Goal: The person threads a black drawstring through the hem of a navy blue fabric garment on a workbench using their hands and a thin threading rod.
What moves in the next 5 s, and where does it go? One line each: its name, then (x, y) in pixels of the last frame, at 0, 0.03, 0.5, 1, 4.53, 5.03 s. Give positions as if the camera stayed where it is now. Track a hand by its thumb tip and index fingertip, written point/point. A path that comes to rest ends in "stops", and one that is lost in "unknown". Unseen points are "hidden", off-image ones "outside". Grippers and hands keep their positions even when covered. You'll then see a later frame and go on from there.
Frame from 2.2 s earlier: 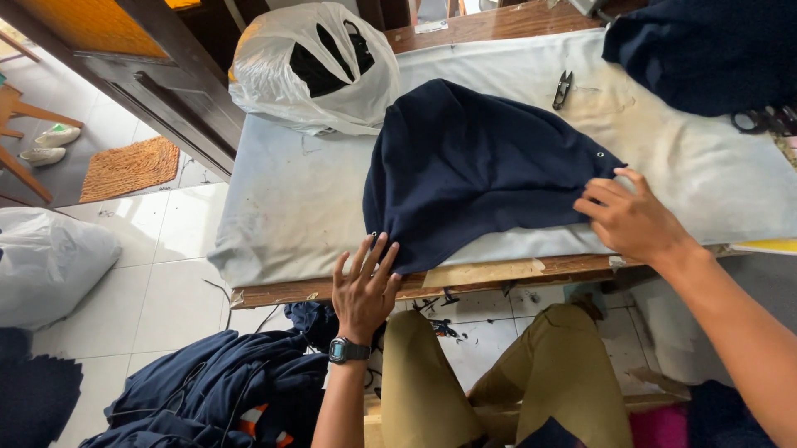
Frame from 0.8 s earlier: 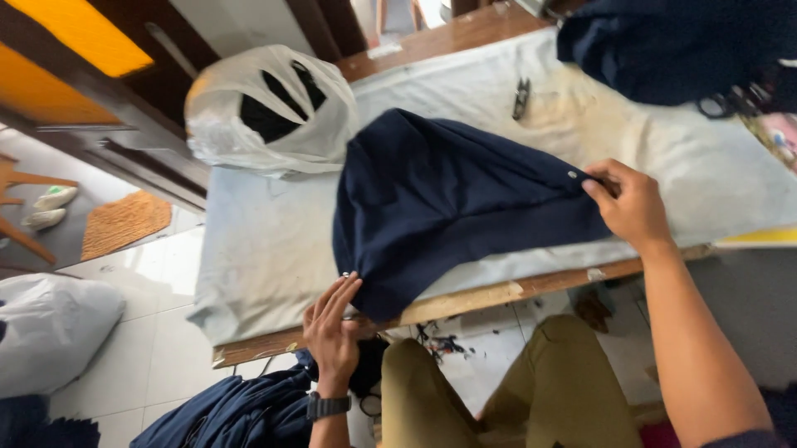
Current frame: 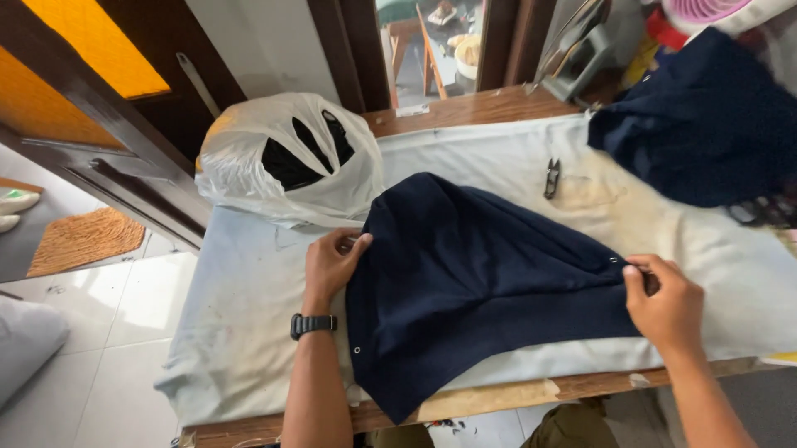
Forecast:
navy blue fabric hood: (467, 280) (467, 279) (471, 266) (453, 272) (391, 310) (391, 310)
black drawstring: hidden hidden hidden hidden (496, 302) (470, 202)
left hand: (370, 234)/(361, 235) (373, 236)/(364, 238) (376, 234)/(353, 254) (360, 225)/(362, 233) (506, 323)/(497, 343) (346, 208)/(321, 216)
right hand: (632, 269)/(628, 263) (633, 269)/(629, 264) (639, 271)/(638, 267) (488, 245)/(474, 238) (567, 265)/(564, 266) unknown

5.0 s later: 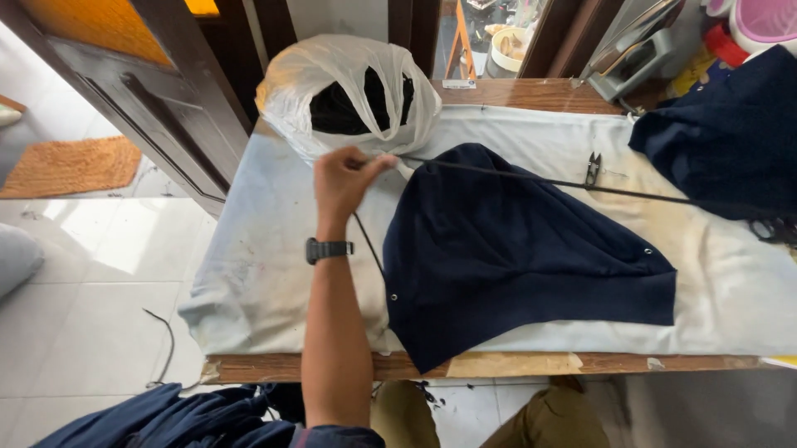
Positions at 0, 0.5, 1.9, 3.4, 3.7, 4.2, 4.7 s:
navy blue fabric hood: (504, 255) (504, 255) (571, 176) (566, 174) (565, 176) (567, 172) (562, 167)
black drawstring: (523, 177) (502, 248) (367, 174) stops
left hand: (397, 164)/(368, 170) (329, 161)/(331, 156) (439, 227)/(444, 205) (446, 223)/(445, 209) (442, 219)/(443, 207) (447, 212)/(450, 203) (446, 208)/(451, 200)

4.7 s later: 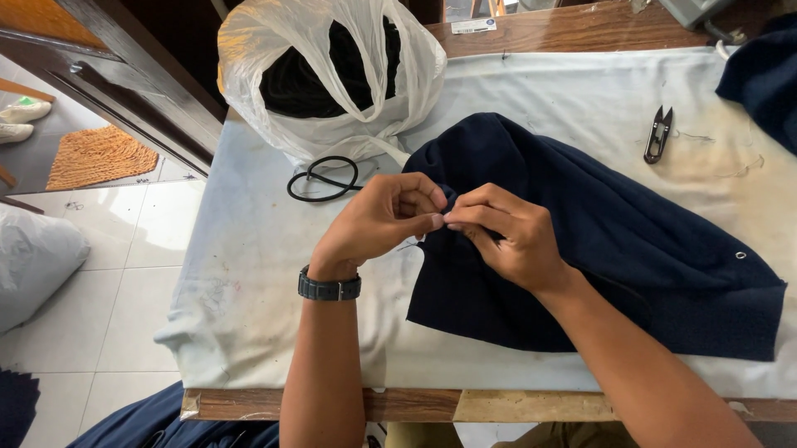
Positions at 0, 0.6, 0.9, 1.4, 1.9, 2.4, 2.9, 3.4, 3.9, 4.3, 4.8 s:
navy blue fabric hood: (583, 236) (588, 238) (590, 237) (588, 238) (587, 238) (590, 236) (616, 246) (534, 220) (572, 188) (502, 199) (492, 194)
black drawstring: (333, 183) (337, 181) (337, 179) (337, 181) (336, 181) (336, 181) (335, 181) (468, 288) (457, 277) (415, 260) (459, 260)
left hand: (440, 222)/(446, 210) (438, 216)/(441, 209) (434, 223)/(437, 219) (446, 217)/(446, 218) (446, 218)/(449, 224) (455, 206)/(452, 221) (443, 198)/(447, 214) (378, 157)/(381, 175) (455, 201)/(461, 208) (348, 130)/(356, 131) (277, 132)/(296, 132)
right hand: (447, 215)/(446, 222) (454, 213)/(454, 215) (459, 210)/(457, 212) (443, 223)/(448, 228) (445, 218)/(455, 196) (450, 212)/(461, 219) (509, 188)/(517, 181) unknown

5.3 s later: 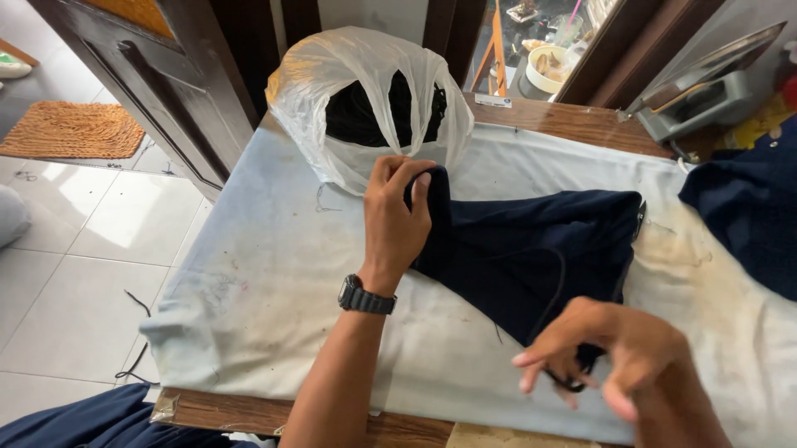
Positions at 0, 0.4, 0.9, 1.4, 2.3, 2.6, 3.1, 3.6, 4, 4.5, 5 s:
navy blue fabric hood: (536, 255) (531, 262) (529, 264) (530, 268) (533, 264) (527, 265) (530, 258) (526, 244) (559, 252) (583, 249) (597, 245)
black drawstring: (554, 299) (522, 357) (525, 361) (528, 360) (523, 368) (523, 375) (554, 330) (453, 386) (432, 360) (459, 356) (468, 341)
left hand: (422, 174)/(432, 165) (424, 177)/(426, 167) (429, 181)/(428, 181) (429, 184)/(428, 183) (438, 194)/(442, 188) (410, 173)/(412, 168) (405, 170)/(407, 166) (428, 179)/(428, 175) (488, 217)/(490, 210) (518, 253)/(525, 240) (507, 256)/(511, 250)
right hand: (628, 400)/(526, 353) (630, 222)/(638, 197) (607, 223)/(613, 240) (643, 219)/(646, 227) (616, 234)/(602, 255) (592, 239)/(572, 254) (662, 246)/(658, 244) (510, 254)/(505, 243) (476, 347)/(460, 345) (513, 254)/(511, 246) (511, 256)/(510, 255)

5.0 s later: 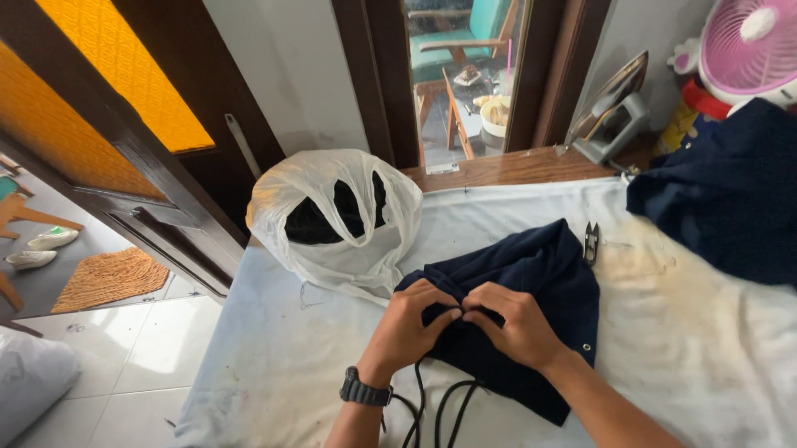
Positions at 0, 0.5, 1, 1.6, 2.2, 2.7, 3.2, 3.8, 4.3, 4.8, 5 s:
navy blue fabric hood: (529, 286) (524, 293) (526, 292) (527, 289) (526, 290) (498, 293) (542, 307) stops
black drawstring: (438, 404) (437, 408) (436, 408) (437, 412) (439, 412) (428, 433) stops
left hand: (455, 315)/(457, 309) (452, 323)/(454, 314) (451, 321)/(449, 314) (445, 311)/(447, 291) (440, 303)/(444, 296) (320, 262)/(331, 261) (458, 297)/(459, 289) (462, 314)/(462, 304) (467, 320)/(466, 311) (452, 317)/(455, 306) (457, 320)/(459, 311)
right hand: (460, 313)/(461, 313) (454, 328)/(452, 306) (457, 319)/(457, 316) (468, 306)/(472, 312) (465, 313)/(462, 308) (641, 236)/(641, 214) (475, 305)/(465, 285) (471, 305)/(471, 311) (466, 313)/(468, 321) (471, 305)/(470, 313) (469, 308)/(468, 314)

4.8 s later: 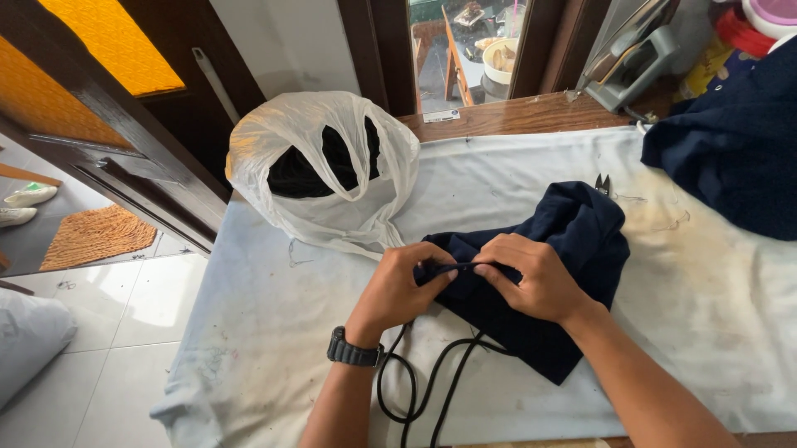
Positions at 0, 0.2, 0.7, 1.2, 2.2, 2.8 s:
left hand: (454, 276)/(459, 265) (460, 279)/(462, 270) (462, 279)/(457, 277) (462, 278)/(462, 269) (463, 275)/(467, 269) (474, 282)/(457, 280)
right hand: (476, 263)/(475, 272) (474, 266)/(472, 273) (473, 269)/(469, 273) (476, 273)/(472, 268) (478, 276)/(475, 268) (480, 280)/(476, 272)

